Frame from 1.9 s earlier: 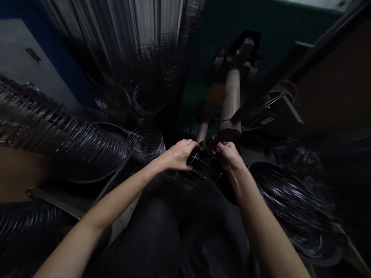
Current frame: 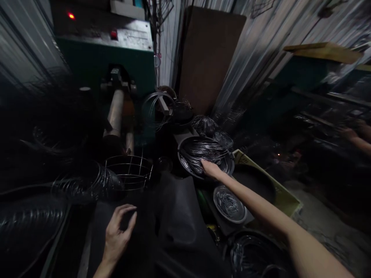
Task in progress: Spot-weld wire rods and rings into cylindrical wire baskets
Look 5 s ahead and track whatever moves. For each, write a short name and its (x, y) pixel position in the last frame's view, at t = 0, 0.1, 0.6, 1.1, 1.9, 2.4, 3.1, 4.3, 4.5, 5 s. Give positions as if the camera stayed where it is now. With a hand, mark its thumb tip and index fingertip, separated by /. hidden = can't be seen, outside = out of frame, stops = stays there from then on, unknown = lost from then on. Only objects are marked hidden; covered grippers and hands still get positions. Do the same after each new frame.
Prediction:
wire basket frame: (129, 172) (129, 172) (129, 172) (130, 177) (130, 175) (130, 173) (131, 172) (136, 221) (142, 237) (138, 249)
curved wire rod: (196, 161) (194, 166) (163, 164) (165, 160) (130, 160) (130, 159) (134, 160) (125, 193) (133, 188) hidden
left hand: (134, 214)/(134, 209) (141, 217)/(144, 211) (170, 182)/(174, 187) (122, 186)/(114, 164) (118, 185)/(112, 166) (118, 184)/(112, 164) (116, 183)/(111, 165) (106, 229)/(106, 222) (130, 203)/(143, 203) (139, 194)/(141, 197)
right hand: (202, 167)/(203, 165) (197, 173)/(198, 172) (171, 170)/(169, 173) (159, 179)/(161, 182) (121, 149)/(129, 149) (120, 148)/(126, 148) (120, 148)/(126, 149) (143, 186)/(138, 184) (137, 177)/(132, 178) unknown

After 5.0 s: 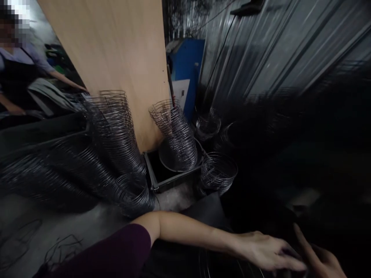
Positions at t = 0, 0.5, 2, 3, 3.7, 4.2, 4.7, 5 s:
wire basket frame: (223, 264) outside (251, 274) outside (305, 236) (310, 232) (303, 226) (301, 228)
curved wire rod: hidden hidden outside outside (355, 228) hidden hidden hidden
left hand: (306, 272)/(294, 270) (297, 269)/(293, 276) outside (232, 262)/(254, 266) (280, 227)/(298, 216) (285, 221)/(301, 210) (285, 217)/(301, 206) (286, 217)/(300, 205)

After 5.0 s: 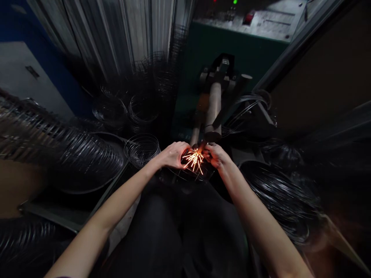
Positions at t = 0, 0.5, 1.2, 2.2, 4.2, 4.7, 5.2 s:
wire basket frame: (196, 165) (195, 164) (193, 165) (192, 163) hidden hidden outside
left hand: (188, 165)/(190, 151) (182, 166)/(187, 152) (179, 165)/(182, 151) (180, 163)/(181, 150) unknown
right hand: (198, 141)/(205, 142) (207, 132)/(212, 139) (203, 135)/(209, 140) (198, 135)/(205, 138) unknown

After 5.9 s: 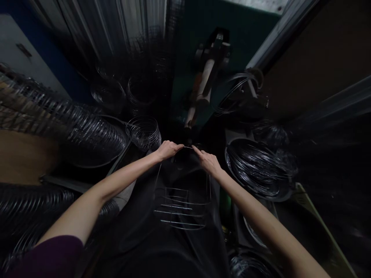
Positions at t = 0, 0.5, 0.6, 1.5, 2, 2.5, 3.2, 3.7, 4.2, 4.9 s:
wire basket frame: (180, 207) (185, 195) (186, 190) (185, 190) (184, 188) (186, 187) (170, 185) (164, 184) (170, 157) (178, 145)
curved wire rod: (188, 147) (190, 127) (191, 125) (191, 126) (190, 125) (191, 125) (183, 125) (195, 129) (204, 132) (200, 136)
short wire piece: hidden hidden hidden hidden hidden hidden hidden hidden (258, 211) (214, 157)
left hand: (179, 149)/(182, 146) (184, 128)/(185, 126) (184, 127)/(185, 125) (184, 126)/(184, 125) (180, 126)/(181, 125) (180, 126)/(181, 124) (132, 160)/(135, 163) (137, 177)/(140, 172) (150, 149)/(151, 156) (159, 136)/(163, 139)
right hand: (201, 157)/(193, 145) (206, 138)/(197, 127) (206, 136)/(197, 126) (206, 135)/(197, 126) (201, 131)/(199, 129) (202, 131)/(201, 136) (199, 142)/(197, 148) (208, 150)/(203, 149) (257, 214)/(256, 210) (216, 155)/(214, 155)

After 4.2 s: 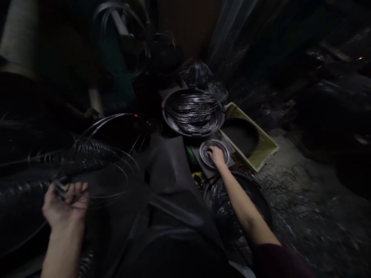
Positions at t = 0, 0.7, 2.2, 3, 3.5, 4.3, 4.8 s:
wire basket frame: (99, 170) (85, 156) (66, 154) (68, 154) (69, 165) (98, 178) (102, 167)
curved wire rod: (119, 117) (104, 129) (81, 132) (83, 129) (89, 146) (99, 138) (107, 132)
short wire piece: (210, 150) (136, 140) (86, 127) hidden hidden hidden hidden
left hand: (55, 184)/(61, 191) (38, 167)/(59, 163) (27, 154)/(51, 152) (23, 151)/(42, 148) (32, 166)/(53, 161) (61, 185)/(82, 185) unknown
right hand: (210, 152)/(209, 150) (132, 138)/(138, 137) (85, 127)/(93, 127) (97, 130)/(102, 131) (49, 168)/(64, 165) (121, 180)/(122, 182) (189, 145)/(188, 142)

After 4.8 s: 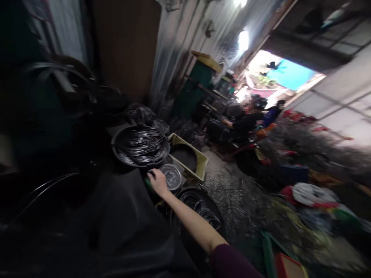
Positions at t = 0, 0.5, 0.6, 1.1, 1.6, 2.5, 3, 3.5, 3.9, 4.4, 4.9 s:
wire basket frame: (18, 255) (32, 231) (24, 240) outside outside outside outside outside outside outside outside
curved wire rod: (36, 192) (52, 181) (48, 184) (23, 200) (40, 203) (49, 200) (31, 201) (9, 203) outside outside outside
short wire piece: hidden hidden hidden hidden hidden hidden (171, 185) (34, 196) (4, 197) outside outside
right hand: (149, 178)/(147, 175) (170, 185)/(168, 185) (169, 183)/(169, 182) (106, 191)/(110, 188) (149, 182)/(148, 177) (155, 174)/(156, 172) (169, 183)/(170, 184) (24, 199)/(41, 196) outside/(19, 194) outside/(19, 192) outside/(18, 191)

